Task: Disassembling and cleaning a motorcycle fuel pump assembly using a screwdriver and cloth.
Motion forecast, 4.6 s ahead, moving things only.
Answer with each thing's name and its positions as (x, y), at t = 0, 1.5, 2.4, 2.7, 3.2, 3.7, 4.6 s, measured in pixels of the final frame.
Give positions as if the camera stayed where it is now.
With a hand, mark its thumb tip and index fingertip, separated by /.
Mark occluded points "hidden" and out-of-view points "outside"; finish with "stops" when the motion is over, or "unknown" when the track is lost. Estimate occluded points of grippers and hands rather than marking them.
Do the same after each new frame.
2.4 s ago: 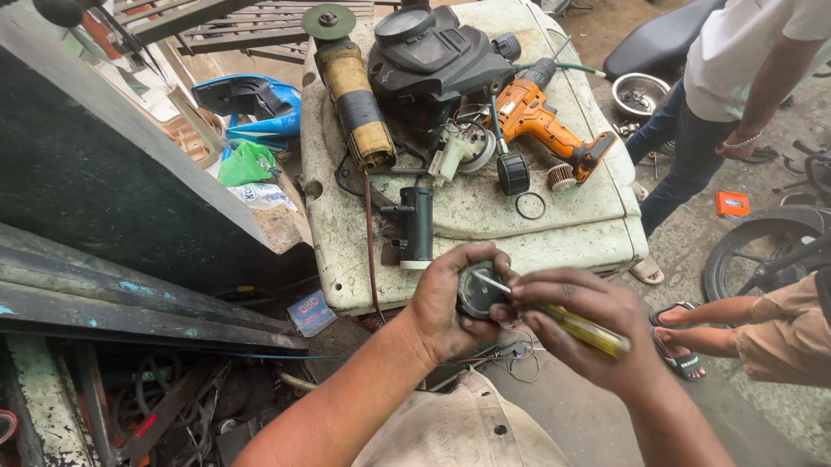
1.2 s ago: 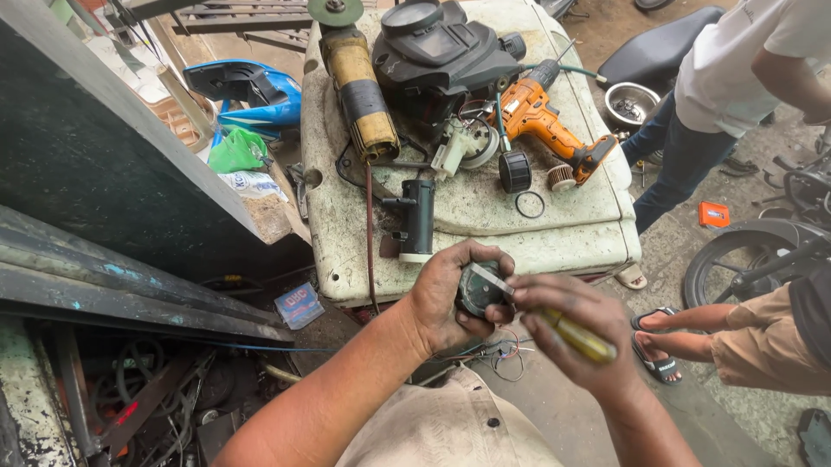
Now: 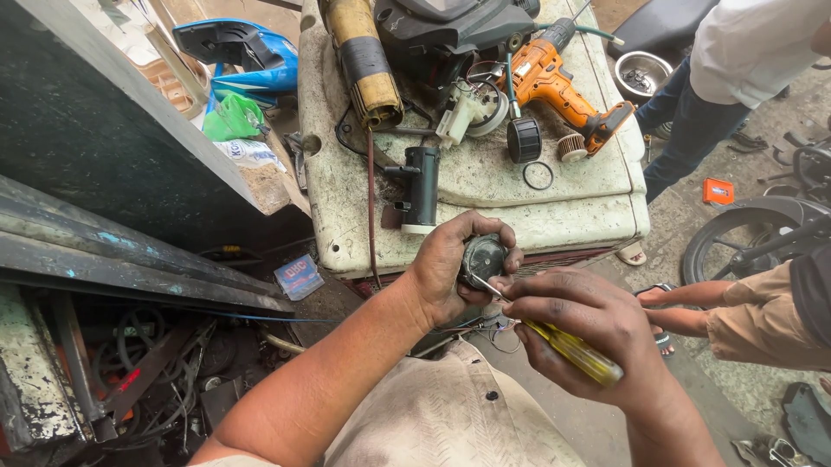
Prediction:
round black fuel pump cap: (484, 262) (505, 281) (490, 261) (495, 256) (507, 256) (485, 246) (479, 255)
yellow-handled screwdriver: (551, 333) (580, 322) (576, 311) (582, 297) (590, 294) (573, 288) (539, 319)
left hand: (492, 218)/(508, 239) (473, 186)/(539, 272) (459, 185)/(510, 234) (495, 208)/(513, 227) (515, 213)/(525, 225) (484, 203)/(499, 210) (478, 212)/(496, 225)
right hand: (523, 333)/(509, 309) (547, 326)/(542, 310) (547, 302)/(545, 285) (562, 295)/(555, 274) (566, 289)/(556, 270) (547, 283)/(545, 263) (513, 307)/(513, 293)

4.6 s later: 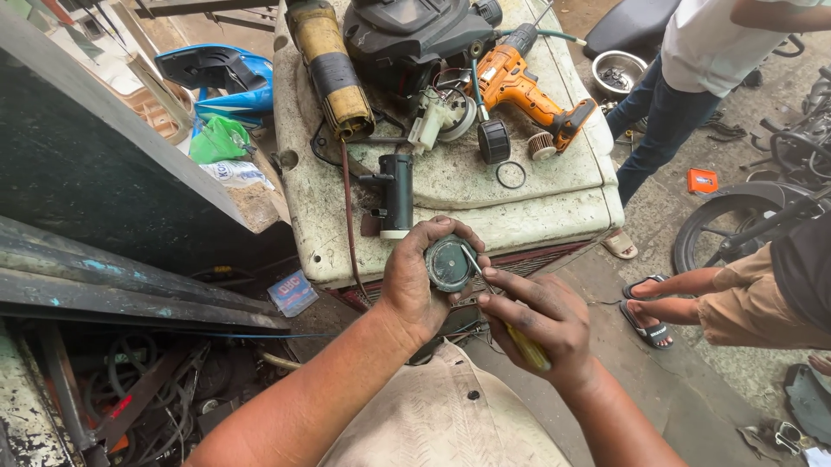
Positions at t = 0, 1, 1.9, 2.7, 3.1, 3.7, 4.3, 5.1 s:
round black fuel pump cap: (449, 263) (455, 256) (467, 259) (458, 267) (447, 273) (452, 283) (460, 262) (459, 254)
yellow-handled screwdriver: (509, 322) (508, 321) (533, 277) (511, 285) (494, 297) (513, 293) (553, 262) (557, 255)
left hand: (445, 222)/(463, 233) (456, 222)/(462, 217) (456, 209)/(488, 247) (459, 212)/(477, 239) (455, 218)/(463, 245) (468, 227)/(477, 256) (458, 215)/(454, 221) (466, 219)/(458, 222)
right hand: (486, 312)/(482, 298) (504, 310)/(513, 292) (505, 283)/(527, 276) (500, 279)/(514, 269) (491, 284)/(509, 276) (497, 290)/(516, 282) (492, 278)/(508, 276) (484, 279)/(499, 273)

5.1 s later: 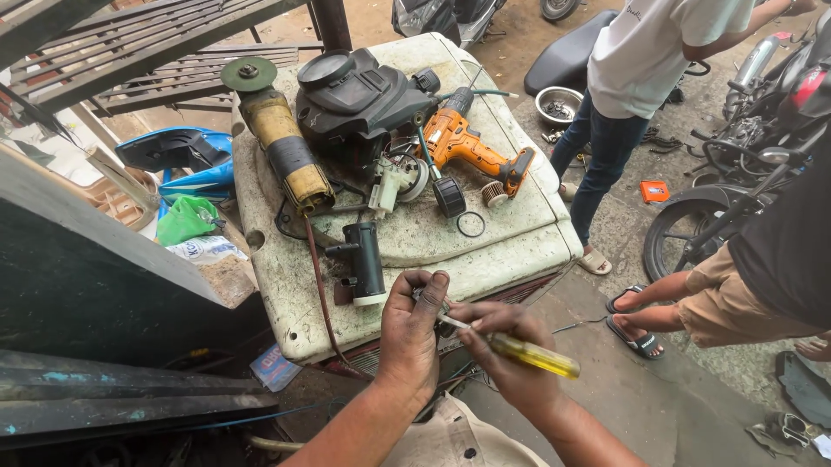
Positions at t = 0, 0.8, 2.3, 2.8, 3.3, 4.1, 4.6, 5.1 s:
round black fuel pump cap: (438, 315) (412, 331) (396, 327) (357, 334) (351, 333) (376, 316) (446, 306) (439, 330)
yellow-handled screwdriver: (509, 345) (507, 205) (476, 227) stops
grey and black checked cloth: hidden hidden hidden hidden hidden (573, 314) (497, 334) (474, 306)
left hand: (437, 281)/(432, 283) (408, 293)/(409, 296) (360, 293)/(397, 299) (338, 301)/(357, 306) (332, 297)/(360, 307) (354, 277)/(380, 289) (425, 275)/(442, 282) (421, 296)/(428, 296)
right hand: (465, 336)/(478, 329) (499, 223)/(513, 203) (794, 411)/(772, 427) unknown

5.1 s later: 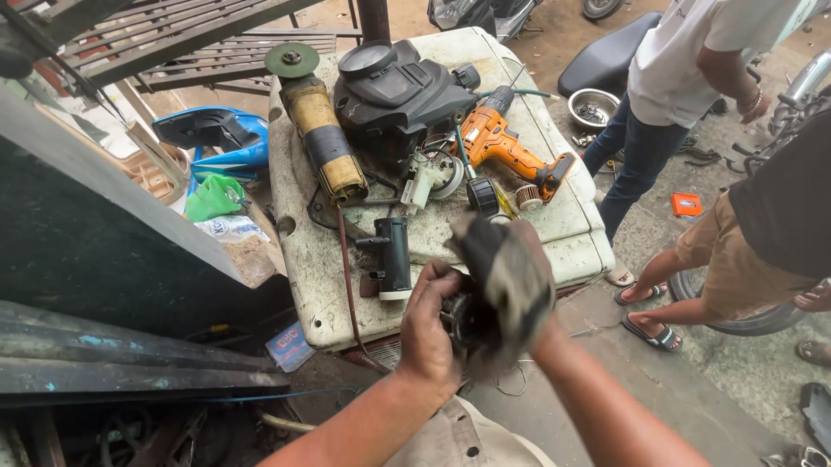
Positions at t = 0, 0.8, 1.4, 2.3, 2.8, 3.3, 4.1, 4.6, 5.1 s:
round black fuel pump cap: (458, 315) (442, 304) (428, 295) (453, 304) (430, 290) (504, 292) (468, 274) (459, 270) (465, 267)
grey and black checked cloth: (500, 292) (476, 348) (513, 291) (550, 272) (609, 268) (584, 299) (511, 279) (486, 283) (522, 327)
left hand: (443, 279)/(450, 280) (394, 251)/(447, 267) (361, 266)/(429, 264) (430, 365)/(425, 252) (365, 252)/(424, 237) (519, 322)/(496, 252) (456, 271)/(487, 247) (459, 268)/(484, 244) (466, 270)/(479, 241)
right hand: (476, 271)/(462, 233) (471, 319)/(455, 291) (513, 272)/(503, 233) (579, 229)/(558, 206) (678, 230)/(650, 210) (636, 260)/(592, 248) (489, 311)/(489, 274) (486, 311)/(486, 268) (511, 321)/(504, 277)

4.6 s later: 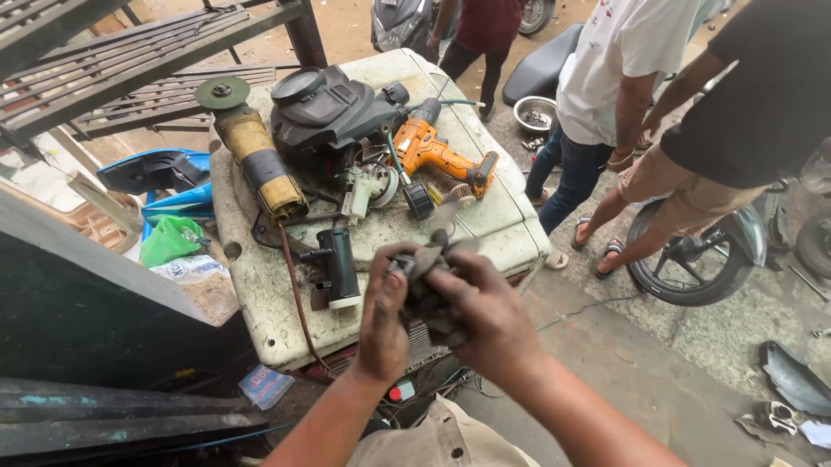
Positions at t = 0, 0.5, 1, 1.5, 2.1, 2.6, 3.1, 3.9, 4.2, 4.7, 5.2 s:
round black fuel pump cap: (404, 275) (412, 272) (400, 267) (389, 271) (387, 279) (382, 276) (393, 281) (384, 277) (344, 286) (374, 298) (360, 293)
grey and black checked cloth: (435, 285) (475, 324) (439, 304) (429, 300) (502, 280) (462, 353) (423, 317) (477, 263) (496, 274) (418, 332) (402, 345)
left hand: (401, 273)/(428, 248) (411, 275)/(424, 246) (394, 268)/(409, 250) (387, 278)/(402, 257) (365, 282)/(387, 244) (361, 248)/(384, 248) (376, 254)/(395, 243) (316, 241)/(374, 224) (297, 244)/(341, 241) (356, 250)/(355, 260) (359, 247)/(342, 251)
right hand: (440, 313)/(432, 271) (464, 319)/(453, 278) (445, 321)/(424, 276) (440, 325)/(409, 283) (491, 284)/(494, 231) (476, 297)/(454, 273) (429, 328)/(405, 269) (461, 284)/(445, 230) (510, 258)/(485, 216) (421, 341)/(388, 292) (404, 362)/(389, 290)

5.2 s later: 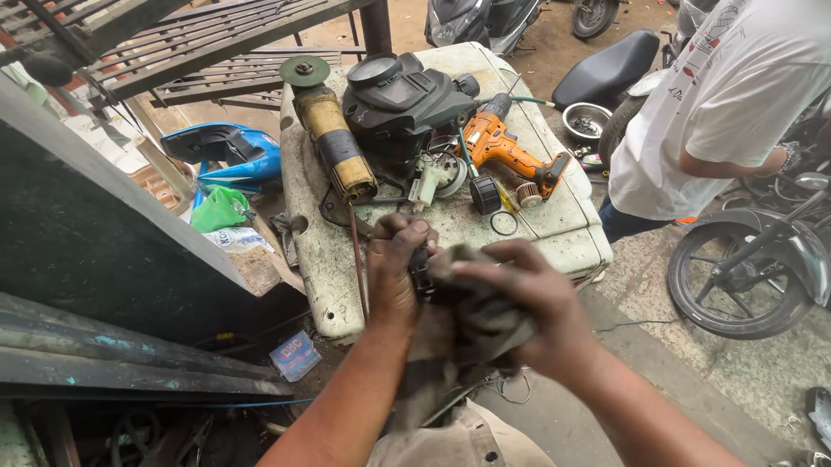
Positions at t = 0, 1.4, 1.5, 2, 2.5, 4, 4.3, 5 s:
round black fuel pump cap: (421, 271) (439, 275) (454, 273) (473, 245) (479, 248) (520, 278) (491, 273) (500, 292)
grey and black checked cloth: (465, 324) (521, 296) (505, 295) (497, 279) (502, 288) (555, 290) (525, 303) (533, 310)
left hand: (426, 225)/(407, 228) (413, 256)/(444, 248) (428, 243)/(454, 243) (459, 246)/(469, 228) (475, 257)/(476, 231) (507, 290)/(502, 247) (507, 277)/(505, 249) (506, 323)/(508, 224)
right hand: (463, 343)/(458, 269) (569, 241)/(546, 232) (485, 296)/(490, 256) (484, 287)/(502, 244) (490, 286)/(507, 243) (575, 235)/(578, 221) (517, 286)/(528, 256) (516, 298)/(520, 271)

